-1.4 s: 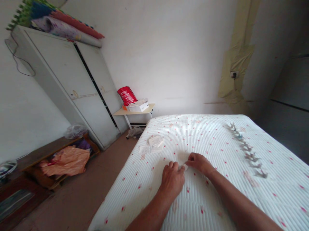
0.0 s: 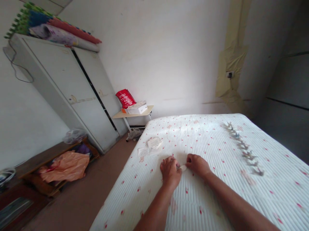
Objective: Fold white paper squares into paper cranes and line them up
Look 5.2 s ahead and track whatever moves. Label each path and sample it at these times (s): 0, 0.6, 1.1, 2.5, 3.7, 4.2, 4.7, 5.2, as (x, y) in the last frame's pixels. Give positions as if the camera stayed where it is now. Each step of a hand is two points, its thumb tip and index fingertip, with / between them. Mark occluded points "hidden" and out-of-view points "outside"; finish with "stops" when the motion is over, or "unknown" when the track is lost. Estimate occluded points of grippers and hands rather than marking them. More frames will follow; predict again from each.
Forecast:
left hand: (179, 169)/(178, 167) (178, 169)/(179, 169) (178, 169)/(180, 169) (180, 172)/(186, 168) (177, 176)/(182, 171) (177, 172)/(184, 165) (184, 165)/(183, 164) (183, 165)/(182, 164)

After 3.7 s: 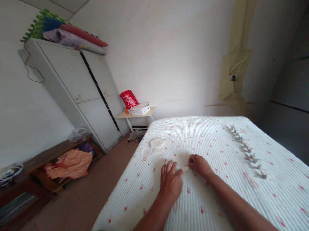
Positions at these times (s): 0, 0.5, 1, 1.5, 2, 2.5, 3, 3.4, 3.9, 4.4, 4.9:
left hand: (179, 176)/(184, 171) (179, 172)/(186, 166) (186, 166)/(185, 165) (185, 166)/(184, 165) (185, 166)/(185, 164) (186, 167)/(191, 167) (187, 168)/(192, 167) (185, 169)/(190, 168) (186, 166)/(188, 166) (183, 166)/(187, 166) (183, 166)/(188, 166)

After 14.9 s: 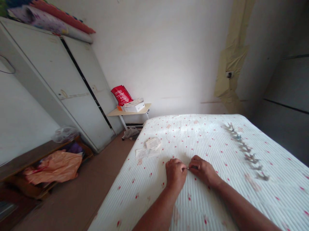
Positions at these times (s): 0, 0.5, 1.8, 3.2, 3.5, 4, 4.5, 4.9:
left hand: (185, 169)/(187, 170) (184, 168)/(186, 169) (182, 167)/(183, 166) (182, 166)/(183, 167) (181, 167)/(184, 167) (180, 168)/(184, 167) (186, 172)/(189, 172) (185, 171)/(186, 171)
right hand: (192, 167)/(190, 171) (192, 166)/(190, 170) (192, 165)/(190, 167) (191, 166)/(191, 166) (192, 167)/(191, 166) (193, 167)/(190, 166) (194, 165)/(186, 163) (194, 164)/(188, 165)

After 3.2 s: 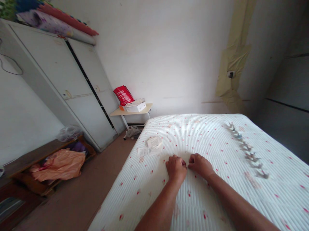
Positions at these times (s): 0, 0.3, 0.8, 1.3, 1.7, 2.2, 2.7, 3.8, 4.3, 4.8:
left hand: (183, 165)/(184, 165) (182, 165)/(184, 165) (181, 167)/(185, 166) (187, 171)/(189, 170) (186, 169)/(186, 169) (189, 171)/(185, 167) (185, 168)/(185, 168) stops

